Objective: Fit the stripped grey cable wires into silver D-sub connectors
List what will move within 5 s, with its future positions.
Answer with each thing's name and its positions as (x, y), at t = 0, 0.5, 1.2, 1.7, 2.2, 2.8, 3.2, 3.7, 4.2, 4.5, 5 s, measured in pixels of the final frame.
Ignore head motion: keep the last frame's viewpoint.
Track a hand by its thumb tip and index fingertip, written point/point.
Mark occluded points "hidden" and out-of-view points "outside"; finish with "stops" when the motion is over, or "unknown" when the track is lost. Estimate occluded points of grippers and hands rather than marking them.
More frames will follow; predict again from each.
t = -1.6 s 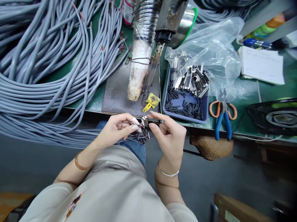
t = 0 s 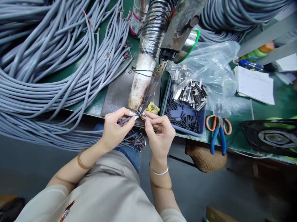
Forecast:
grey cable with silver D-sub connector: (140, 115) (140, 114) (140, 113) (141, 112) (140, 114) (140, 114) (141, 116) (139, 150) (126, 133) (129, 133) (133, 134)
thin solder wire: (154, 100) (153, 100) (153, 102) (152, 104) (153, 102) (154, 100) (156, 100) (160, 108) (166, 120) (153, 111) (151, 111)
left hand: (136, 117)/(135, 119) (137, 117)/(135, 119) (136, 117)/(134, 118) (136, 116)/(135, 118) (137, 118)/(135, 120) (137, 119)/(136, 120) (137, 122)/(140, 124) (137, 155)/(138, 160) (126, 132)/(121, 134) (130, 134)/(124, 133) (129, 135)/(130, 135)
right hand: (145, 120)/(148, 125) (145, 119)/(146, 123) (143, 117)/(145, 122) (143, 117)/(143, 121) (144, 120)/(145, 125) (145, 121)/(145, 126) (146, 123)/(145, 127) (170, 129)/(175, 132) (181, 152)/(187, 144) (136, 138)/(135, 140) (138, 136)/(140, 140)

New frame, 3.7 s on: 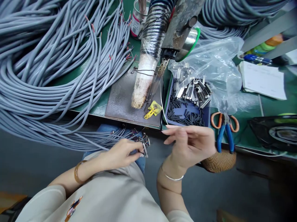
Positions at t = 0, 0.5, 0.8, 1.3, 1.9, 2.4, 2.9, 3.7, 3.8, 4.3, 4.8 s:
grey cable with silver D-sub connector: (143, 149) (130, 132) (133, 131) (137, 133) hidden hidden hidden hidden hidden hidden hidden
grey cable with stripped wires: hidden hidden hidden hidden (93, 71) outside (132, 136) (141, 137) (139, 137) (136, 131) (133, 134)
thin solder wire: (163, 106) (169, 117) (156, 110) (154, 110) (160, 117) (192, 132) (177, 118) (163, 106) (162, 106) (162, 107) (161, 109)
left hand: (141, 154)/(142, 159) (130, 131)/(125, 133) (134, 133)/(128, 132) (133, 134)/(134, 134) (100, 92)/(97, 88) (3, 43)/(20, 15) (128, 140)/(132, 144) (146, 135)/(147, 137) (145, 133)/(145, 136) (141, 133)/(139, 133) (139, 134)/(136, 135)
right hand: (174, 127)/(179, 130) (185, 148)/(191, 141) (140, 136)/(139, 139) (142, 135)/(144, 138) (166, 141)/(174, 144) (195, 173)/(198, 177) unknown

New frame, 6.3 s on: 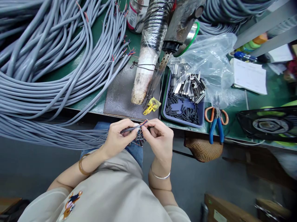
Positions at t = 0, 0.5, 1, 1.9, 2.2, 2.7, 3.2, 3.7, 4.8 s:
thin solder wire: (161, 102) (160, 102) (160, 102) (162, 108) (162, 110) (160, 104) (159, 104) (158, 104) (162, 104)
left hand: (138, 129)/(137, 131) (139, 129)/(138, 129) (144, 130)/(136, 127) (138, 127)/(134, 124) (136, 130)/(138, 130) (139, 130)/(139, 129) (138, 129)/(140, 127) (139, 130)/(142, 127) (146, 128)/(139, 129)
right hand: (143, 126)/(142, 129) (143, 127)/(143, 130) (143, 125)/(142, 128) (152, 133)/(151, 133) (149, 135)/(146, 135) (152, 123)/(149, 127) (146, 125)/(144, 126) (145, 126)/(145, 129) (144, 129)/(141, 120)

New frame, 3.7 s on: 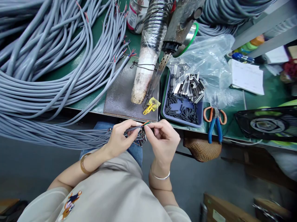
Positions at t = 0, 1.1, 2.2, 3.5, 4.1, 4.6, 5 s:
grey cable with stripped wires: (133, 128) (133, 126) (136, 201) (102, 112) (122, 115) (134, 120) (134, 120)
silver D-sub connector: hidden hidden hidden hidden (215, 102) (180, 119) (147, 120)
thin solder wire: (158, 104) (162, 103) (187, 109) hidden hidden (180, 91) (158, 103)
left hand: (139, 129)/(142, 126) (146, 127)/(139, 128) outside (104, 110)/(101, 108) (128, 116)/(122, 115) (142, 120)/(132, 120) (141, 119)/(133, 119)
right hand: (145, 126)/(145, 128) (144, 129)/(141, 119) (186, 133)/(184, 124) (194, 107)/(195, 108) (216, 103)/(218, 107) (187, 122)/(193, 130) (152, 129)/(146, 128)

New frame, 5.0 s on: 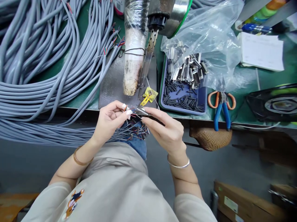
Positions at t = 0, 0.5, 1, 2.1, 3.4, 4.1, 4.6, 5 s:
grey cable with stripped wires: (127, 113) (128, 111) (128, 111) (128, 105) (126, 109) stops
silver D-sub connector: (142, 112) (153, 107) (141, 106) (141, 102) (141, 100) (139, 103) stops
thin solder wire: (152, 93) (152, 85) (148, 90) (147, 90) (147, 90) (147, 92) stops
left hand: (134, 112)/(126, 112) (139, 115)/(129, 115) (137, 110)/(129, 114) (141, 105)/(131, 109) (137, 104)/(133, 109) (138, 105)/(132, 108) (136, 103)/(132, 107) (136, 104)/(133, 108)
right hand: (148, 121)/(142, 121) (158, 113)/(158, 114) (145, 114)/(146, 115) (145, 109)/(145, 110) (143, 106)/(143, 108) (143, 109)/(144, 110) (141, 107)/(142, 108) (140, 110)/(139, 112)

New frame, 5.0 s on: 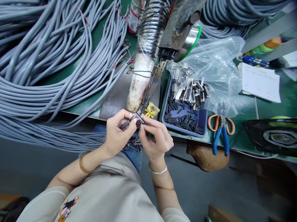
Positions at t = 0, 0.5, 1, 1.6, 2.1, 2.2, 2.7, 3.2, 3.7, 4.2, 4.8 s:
grey cable with stripped wires: (127, 123) (126, 125) (126, 123) (126, 124) (128, 128) (128, 129) (127, 132) (129, 128) (127, 121) stops
silver D-sub connector: (140, 118) (139, 119) (140, 117) (141, 118) (143, 126) (143, 127) (140, 128) (139, 121) (141, 116) stops
thin solder wire: (150, 110) (150, 110) (150, 109) (151, 110) (161, 111) (163, 110) (156, 108) (149, 111) (152, 105) (152, 105) (151, 107)
left hand: (137, 120)/(134, 123) (138, 123)/(134, 125) (136, 119)/(135, 122) (137, 122)/(135, 123) (133, 128)/(131, 125) (133, 129)/(130, 126) (131, 132)/(128, 130) (138, 130)/(131, 128) (137, 120)/(129, 120) stops
right hand: (140, 125)/(140, 128) (143, 125)/(145, 127) (141, 122)/(142, 123) (141, 126)/(142, 128) (169, 139)/(170, 136) (179, 143)/(186, 140) (144, 134)/(146, 137) (142, 130)/(143, 131) (143, 124)/(144, 127) (142, 123)/(143, 126) (142, 122)/(143, 125)

